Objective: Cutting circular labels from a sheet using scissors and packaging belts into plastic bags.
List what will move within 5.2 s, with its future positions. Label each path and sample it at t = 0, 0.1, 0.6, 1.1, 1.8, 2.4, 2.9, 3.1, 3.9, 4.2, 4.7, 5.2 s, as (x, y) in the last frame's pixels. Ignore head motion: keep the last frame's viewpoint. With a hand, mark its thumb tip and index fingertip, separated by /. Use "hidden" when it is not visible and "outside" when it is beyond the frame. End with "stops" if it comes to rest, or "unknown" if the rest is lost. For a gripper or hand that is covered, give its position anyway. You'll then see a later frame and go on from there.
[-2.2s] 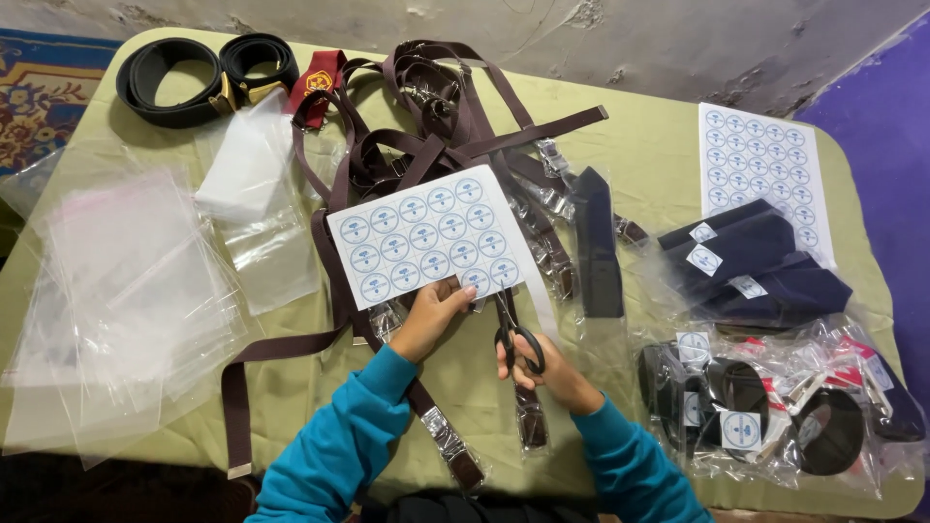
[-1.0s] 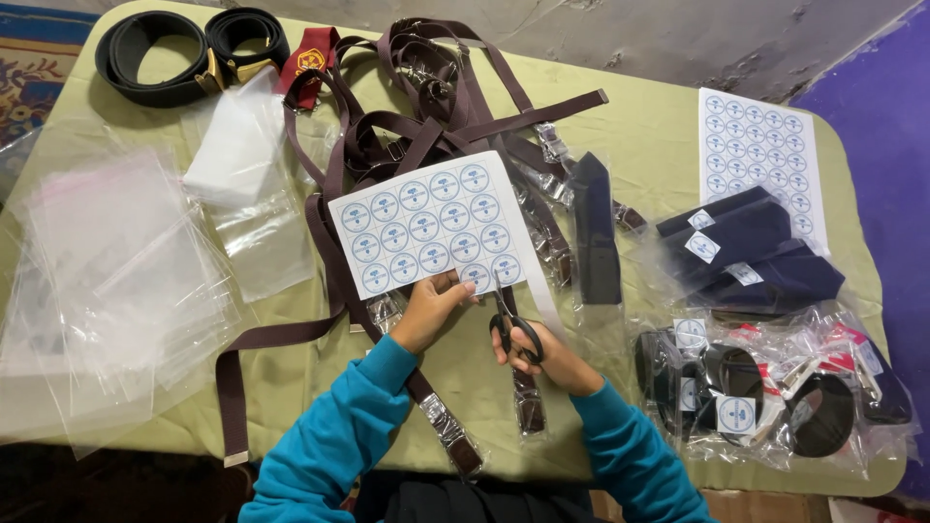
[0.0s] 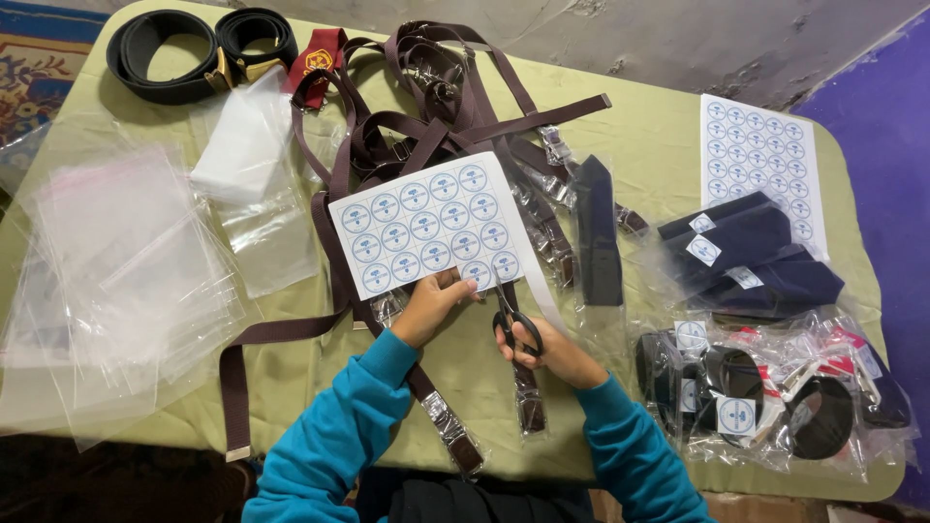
partly cut sheet of round blue labels: (429, 230) (429, 228) (428, 227) (428, 227) (425, 227) (430, 238) (427, 243) (426, 243) (425, 242) (427, 241) (428, 236) (472, 213)
left hand: (476, 285)/(477, 283) (476, 286)/(476, 282) (477, 285)/(477, 285) (480, 282)/(479, 284) (479, 283)/(477, 284) (481, 304)/(483, 296) (481, 307)/(479, 293) (480, 302)/(481, 295) (479, 302)/(480, 292) (483, 302)/(472, 288) (469, 275)/(475, 257) (461, 254)/(466, 239)
right hand: (510, 318)/(501, 341) (510, 318)/(501, 341) (510, 319)/(501, 341) (510, 316)/(503, 339) (506, 318)/(504, 341) (508, 316)/(505, 341) (506, 318)/(502, 345) (504, 319)/(501, 344) (501, 322)/(500, 344) (501, 323)/(501, 344) (500, 323)/(500, 344) (493, 327)/(498, 353)

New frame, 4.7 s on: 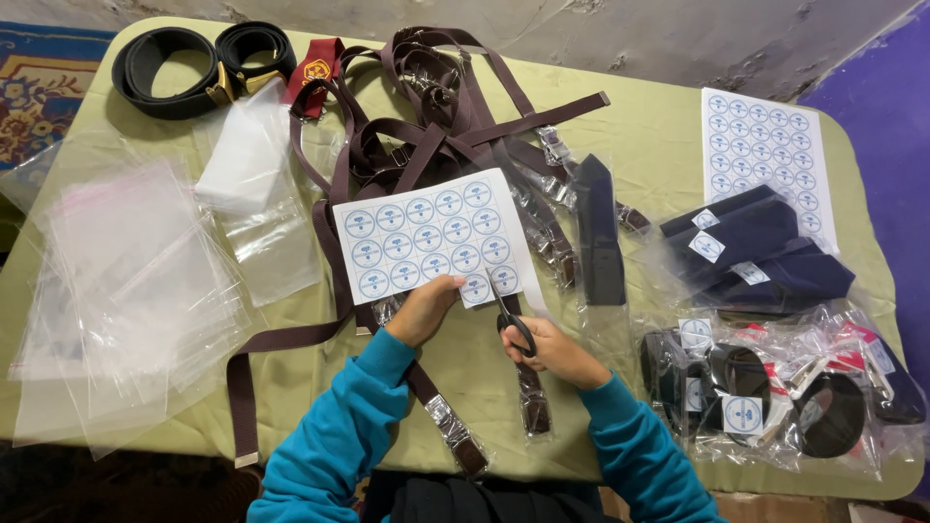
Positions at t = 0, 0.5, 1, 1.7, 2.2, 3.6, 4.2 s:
partly cut sheet of round blue labels: (429, 240) (472, 216) (489, 233) (495, 233) (495, 238) (506, 239) (499, 238)
black-handled scissors: (507, 315) (502, 321) (579, 326) (513, 322) stops
left hand: (471, 278)/(476, 259) (461, 257)/(467, 241) (485, 288)/(483, 243) (472, 271)/(476, 256) (478, 277)/(483, 263) (487, 303)/(487, 264) (486, 296)/(486, 261)
right hand: (502, 325)/(503, 345) (496, 329)/(501, 354) (605, 334)/(570, 367) (514, 325)/(509, 355) (514, 329)/(507, 358) (532, 321)/(497, 356) (517, 326)/(502, 352)

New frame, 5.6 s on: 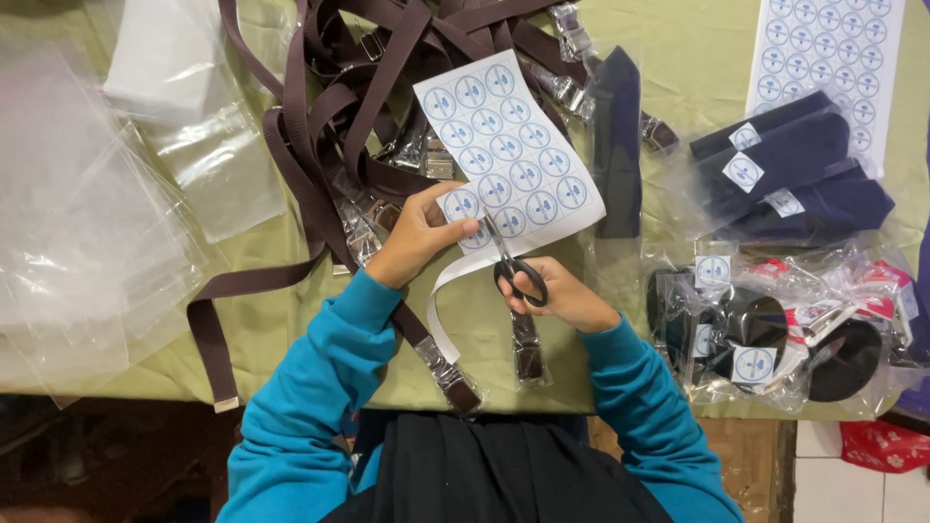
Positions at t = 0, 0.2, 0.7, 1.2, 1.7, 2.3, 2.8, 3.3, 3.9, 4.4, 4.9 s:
left hand: (488, 227)/(485, 188) (487, 222)/(485, 186) (487, 221)/(489, 190) (488, 219)/(491, 189) (481, 208)/(492, 189) (468, 195)/(484, 192) (467, 197)/(486, 198) (466, 198)/(484, 202) (469, 198)/(484, 202) (486, 206)/(494, 204) (487, 217)/(491, 218)

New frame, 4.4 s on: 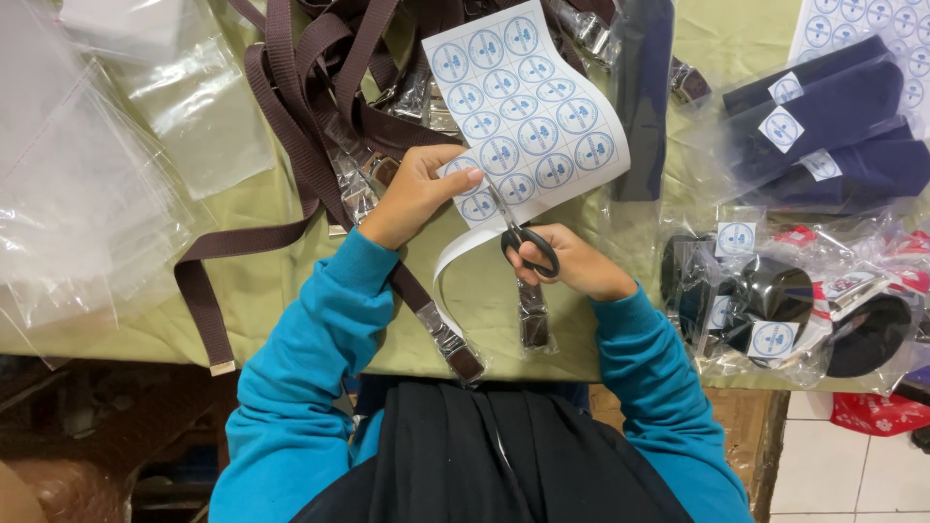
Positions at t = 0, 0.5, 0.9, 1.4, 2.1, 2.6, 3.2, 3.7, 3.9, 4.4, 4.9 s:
partly cut sheet of round blue labels: (525, 110) (522, 113) (520, 112) (522, 118) (529, 128) (529, 125) (531, 125) (532, 125) (531, 124) (535, 122) (533, 130)
left hand: (496, 167)/(504, 165) (497, 180)/(501, 181) (495, 179)/(499, 180) (500, 191)/(500, 190) (503, 198)/(501, 199) (499, 202)/(495, 203) (491, 181)/(500, 198) (498, 183)/(505, 201) (499, 182)/(508, 200) (495, 183)/(501, 201) (485, 193)/(476, 216)

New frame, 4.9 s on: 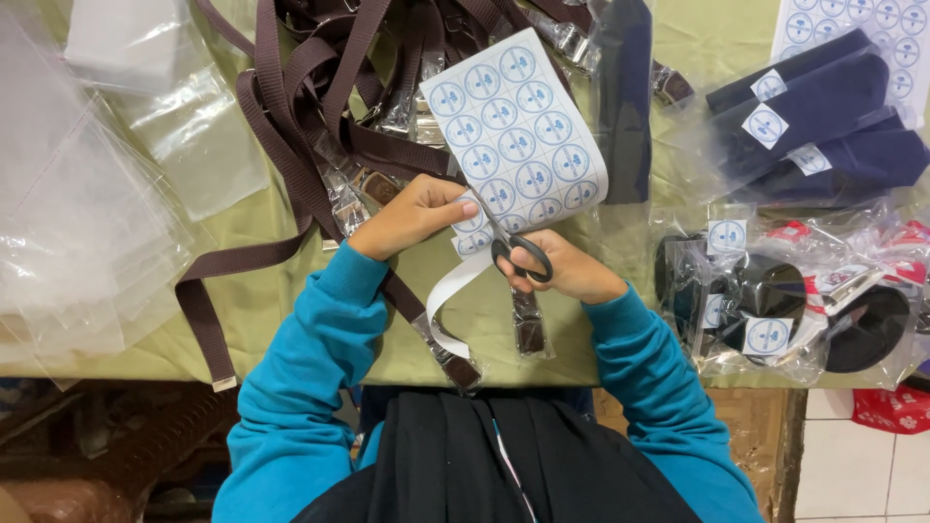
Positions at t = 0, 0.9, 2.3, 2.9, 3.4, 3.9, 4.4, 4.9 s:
partly cut sheet of round blue labels: (516, 141) (517, 143) (453, 52) (463, 91) (460, 98) (458, 101) (470, 125) (470, 125)
black-handled scissors: (507, 243) (506, 239) (517, 179) (534, 196) (534, 196) (534, 196) hidden hidden
single round blue label: hidden hidden hidden (496, 214) (583, 174) (607, 169) (527, 256) (584, 196)
dark necktie in a clear bag: (625, 100) (625, 100) (625, 100) (625, 100) (630, 93) (632, 101) (472, 163) (343, 114)
left hand: (473, 204)/(465, 227) (479, 208)/(477, 224) (435, 149)/(413, 133) (495, 211)/(494, 207) (484, 210)/(501, 203) (487, 214)/(503, 207) (525, 281)/(530, 204) (457, 164)/(436, 114)
right hand: (499, 251)/(502, 276) (498, 251)/(500, 275) (531, 205)/(544, 170) (514, 232)/(517, 210) (597, 174)/(604, 184) (617, 165)/(626, 169) (553, 226)/(540, 244) (595, 200)/(613, 191)

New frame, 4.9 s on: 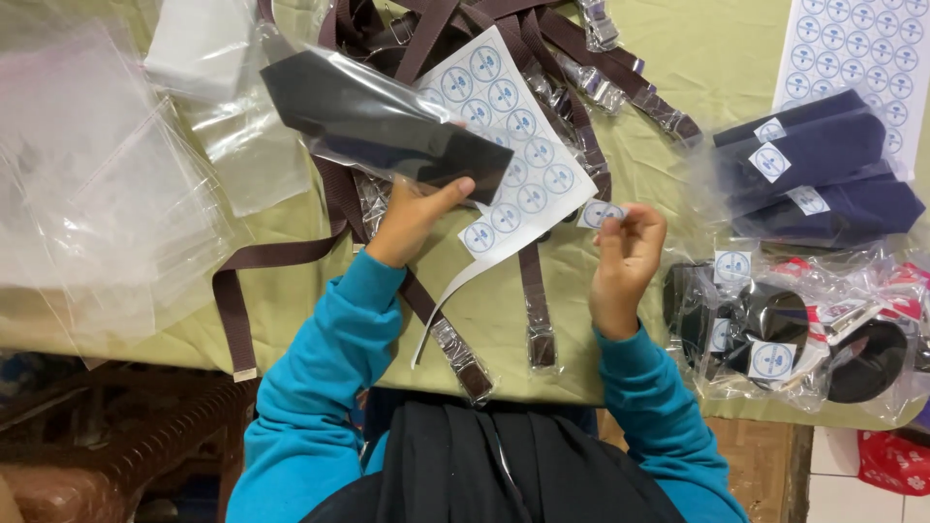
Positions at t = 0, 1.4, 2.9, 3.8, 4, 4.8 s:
single round blue label: (600, 215) (545, 216) (563, 206) (548, 203) (538, 214) (559, 208)
dark necktie in a clear bag: (388, 126) (411, 134) (404, 140) (413, 151) stops
left hand: (489, 175)/(472, 132) (486, 195)/(474, 152) (468, 192)/(483, 174) (493, 216)/(486, 172) (499, 214)/(499, 157) (494, 196)/(507, 159)
right hand: (611, 219)/(628, 212) (571, 236)/(562, 218) (581, 235)/(583, 206) (575, 240)/(566, 200) (566, 244)/(548, 212) (572, 225)/(564, 202)

